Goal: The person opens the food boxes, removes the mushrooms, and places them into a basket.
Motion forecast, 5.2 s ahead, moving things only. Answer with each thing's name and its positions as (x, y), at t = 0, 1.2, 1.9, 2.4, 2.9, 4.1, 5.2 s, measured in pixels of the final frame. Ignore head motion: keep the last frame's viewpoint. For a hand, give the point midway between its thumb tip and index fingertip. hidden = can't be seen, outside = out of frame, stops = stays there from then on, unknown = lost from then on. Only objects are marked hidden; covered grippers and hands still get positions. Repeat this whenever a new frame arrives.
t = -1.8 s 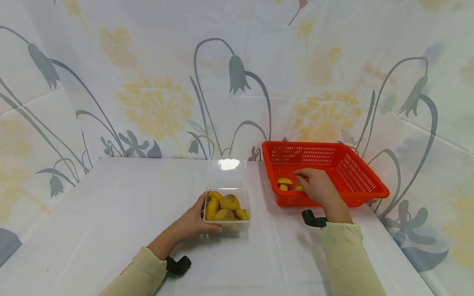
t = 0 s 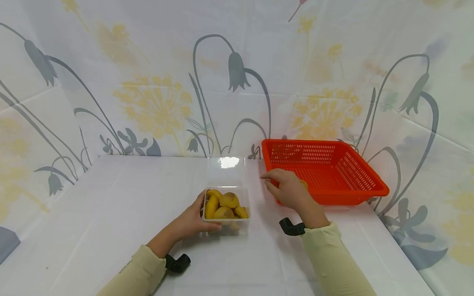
yellow mushroom: (230, 200) (230, 200) (230, 200) (230, 200) (230, 200) (230, 200) (240, 189)
right hand: (264, 181) (246, 186) (235, 189) (230, 196) (226, 202) (227, 202) (243, 185)

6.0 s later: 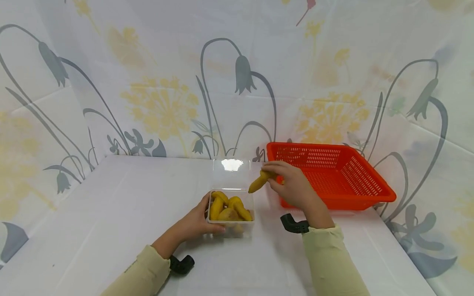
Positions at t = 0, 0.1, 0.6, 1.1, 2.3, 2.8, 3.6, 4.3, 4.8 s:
yellow mushroom: (261, 180) (263, 179) (274, 175) (284, 171) (295, 170) (296, 174) (295, 179) (296, 182) hidden
right hand: (266, 175) (268, 173) (280, 171) (289, 168) (302, 166) (302, 169) (300, 175) stops

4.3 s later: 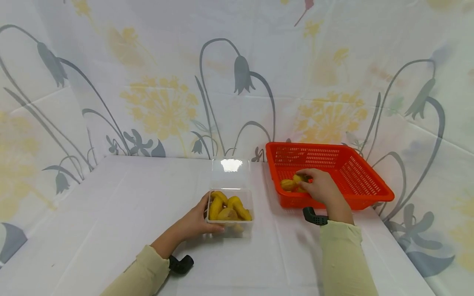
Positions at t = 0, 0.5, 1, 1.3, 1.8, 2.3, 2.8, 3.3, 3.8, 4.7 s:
right hand: (299, 179) (299, 178) (297, 177) (295, 175) (288, 175) (279, 177) (270, 179) (263, 182) (256, 186) (241, 194)

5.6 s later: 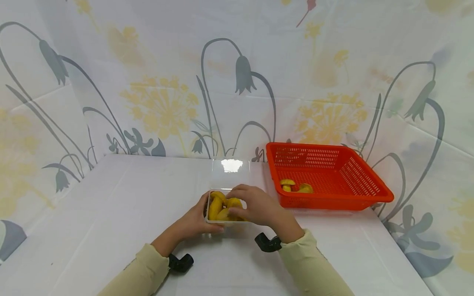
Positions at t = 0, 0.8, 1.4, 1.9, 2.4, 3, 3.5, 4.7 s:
yellow mushroom: (226, 215) (226, 215) (226, 214) (227, 214) (227, 214) (230, 213) (233, 211) (249, 191)
right hand: (229, 206) (226, 213) (224, 215) (224, 216) (226, 215) (229, 214) (234, 209) (256, 190)

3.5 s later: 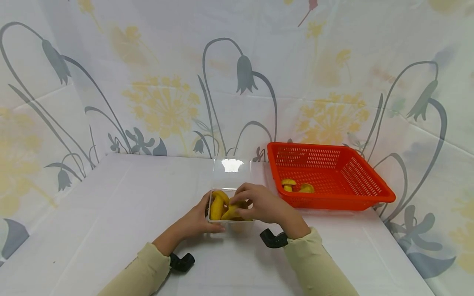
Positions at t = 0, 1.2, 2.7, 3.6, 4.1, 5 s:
yellow mushroom: (234, 210) (251, 191) (289, 173) (305, 174) (314, 180) (325, 187)
right hand: (235, 209) (257, 190) (297, 171) (310, 173) (318, 177) (315, 176)

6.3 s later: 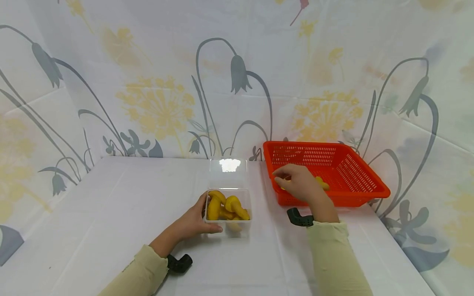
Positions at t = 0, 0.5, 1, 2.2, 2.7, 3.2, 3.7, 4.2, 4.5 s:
yellow mushroom: (236, 208) (236, 208) (236, 208) (236, 208) (234, 206) (233, 206) (232, 205) (229, 203) (228, 201)
right hand: (275, 178) (264, 183) (251, 191) (234, 207) (233, 210) (235, 212) (235, 210) (232, 206) (233, 202)

